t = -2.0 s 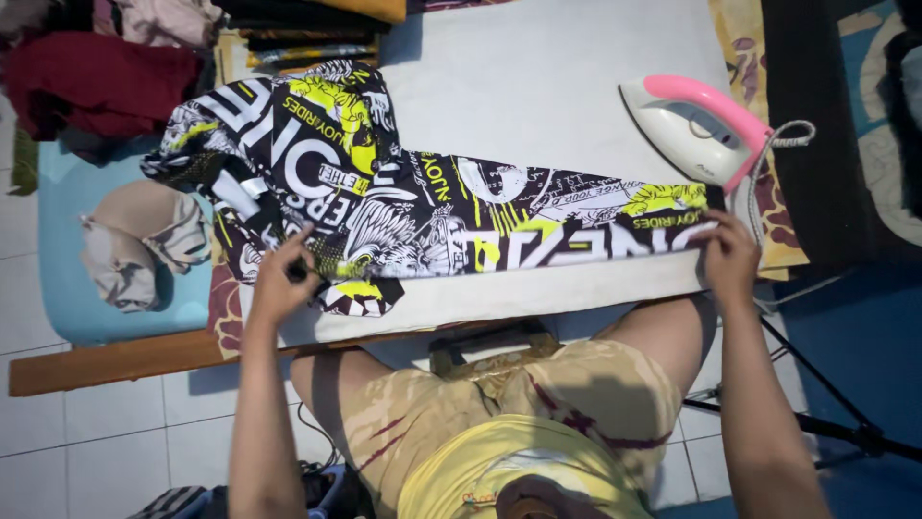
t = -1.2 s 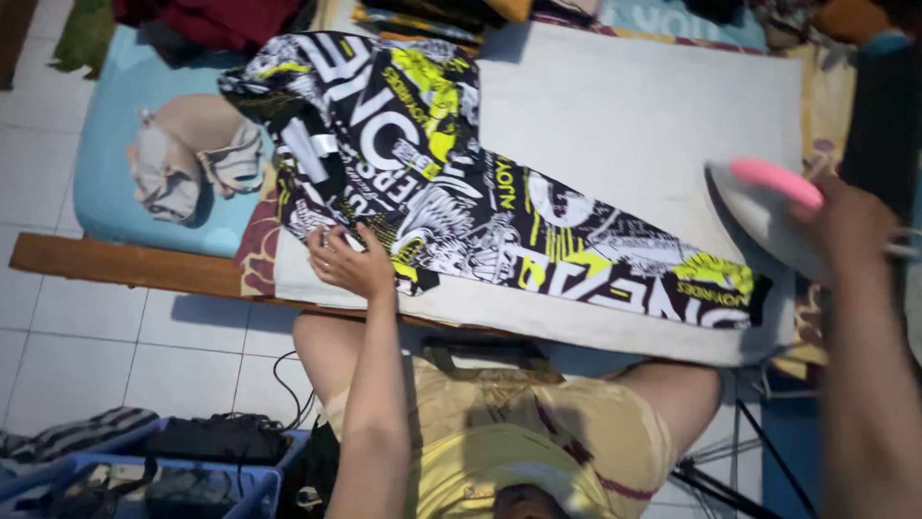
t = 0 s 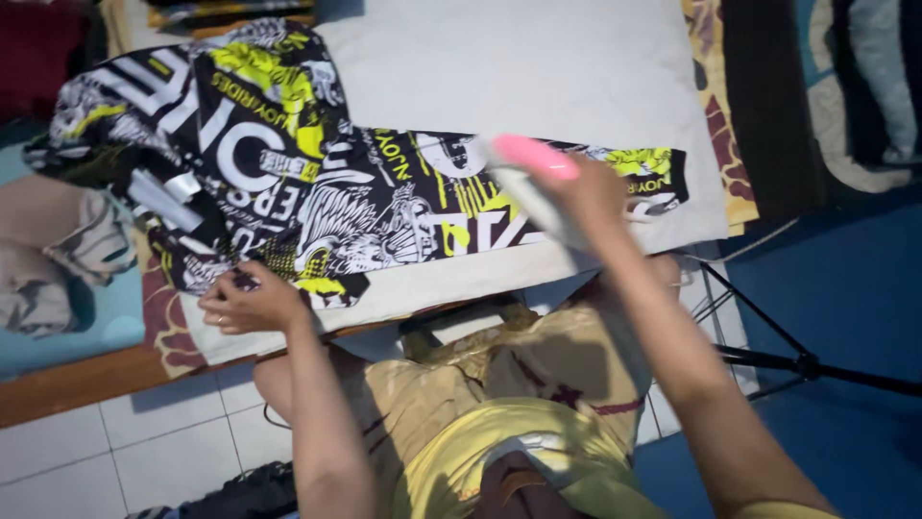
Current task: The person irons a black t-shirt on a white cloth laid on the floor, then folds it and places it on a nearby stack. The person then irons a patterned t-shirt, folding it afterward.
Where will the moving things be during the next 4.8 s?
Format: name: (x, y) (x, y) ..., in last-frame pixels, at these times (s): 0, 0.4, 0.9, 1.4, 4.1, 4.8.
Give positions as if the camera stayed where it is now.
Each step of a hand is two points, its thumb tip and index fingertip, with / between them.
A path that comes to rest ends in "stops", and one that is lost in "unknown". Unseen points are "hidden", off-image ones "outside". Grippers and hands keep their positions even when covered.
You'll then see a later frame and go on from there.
black, white and neon yellow patterned long-sleeve shirt: (310, 180) (303, 184) (296, 191) (301, 184) (523, 158) (484, 151)
pink and white iron: (545, 180) (631, 196) (378, 161) (616, 186) hidden (766, 44)
left hand: (240, 264)/(238, 276) (242, 261)/(239, 273) (245, 265)/(241, 278) (242, 267)/(235, 281) (309, 386)/(265, 353) (329, 299)/(311, 296)
right hand: (529, 176)/(559, 169) (623, 195)/(646, 175) (354, 160)/(390, 145) (598, 183)/(628, 172) outside (654, 192)/(685, 182)

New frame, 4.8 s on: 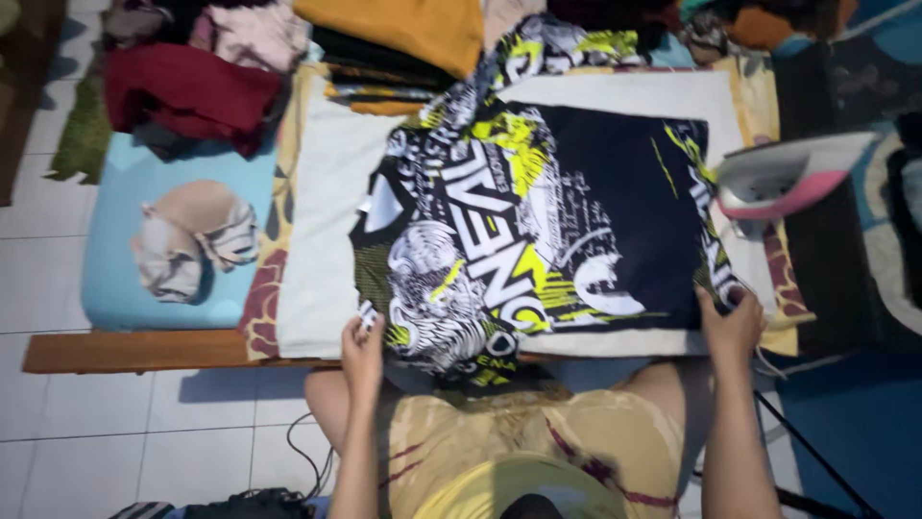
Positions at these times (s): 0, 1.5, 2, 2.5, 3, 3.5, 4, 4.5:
black, white and neon yellow patterned long-sleeve shirt: (536, 223) (522, 235) (530, 239) (532, 237) (527, 231) (529, 241) stops
pink and white iron: (785, 176) (767, 179) (516, 296) (424, 300) (405, 301) (426, 310) (668, 275) (613, 302)
left hand: (379, 322)/(365, 318) (348, 282)/(340, 272) (346, 258)/(340, 235) (355, 343)/(348, 341) (367, 360)/(350, 360) (359, 363)/(346, 362) (466, 277)/(444, 250) (378, 261)/(352, 242)
right hand: (684, 286)/(715, 283) (776, 192)/(796, 179) (505, 309)/(520, 282) (419, 307)/(424, 281) (391, 316)/(406, 289) (412, 326)/(429, 299) (659, 263)/(691, 269) (597, 332)/(615, 313)

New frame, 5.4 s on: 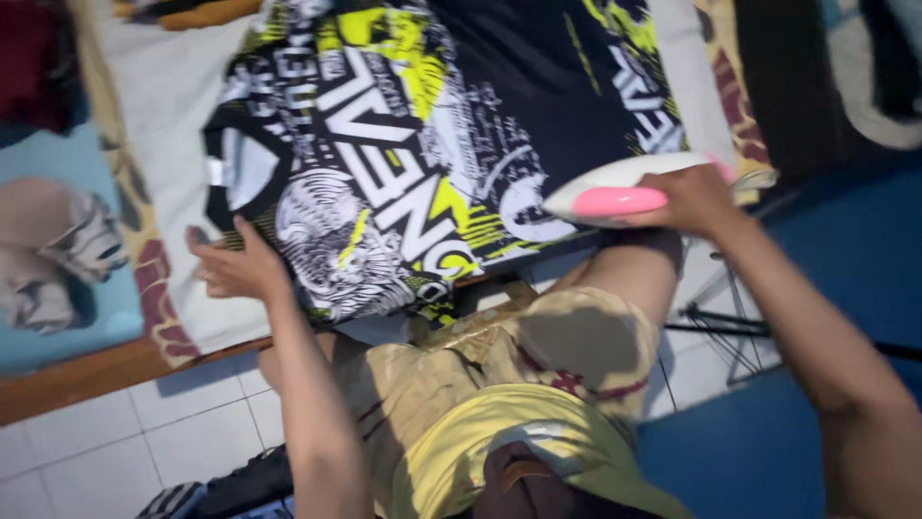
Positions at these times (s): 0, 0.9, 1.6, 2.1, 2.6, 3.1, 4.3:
black, white and neon yellow patterned long-sleeve shirt: (439, 144) (442, 135) (441, 142) (440, 149) (441, 148) (435, 140) (456, 167)
pink and white iron: (634, 192) (584, 109) (467, 208) (698, 125) (770, 22) (741, 24) (741, 24)
left hand: (244, 221)/(203, 227) (220, 221)/(216, 248) (216, 219)/(214, 247) (220, 223)/(216, 247) (216, 223)/(209, 247) (238, 210)/(224, 229) (291, 180)/(251, 155)
right hand: (621, 226)/(632, 194) (575, 99)/(614, 96) (453, 231)/(475, 206) (693, 115)/(727, 119) (765, 39)/(783, 39) (668, 100)/(714, 91) (587, 124)/(592, 100)

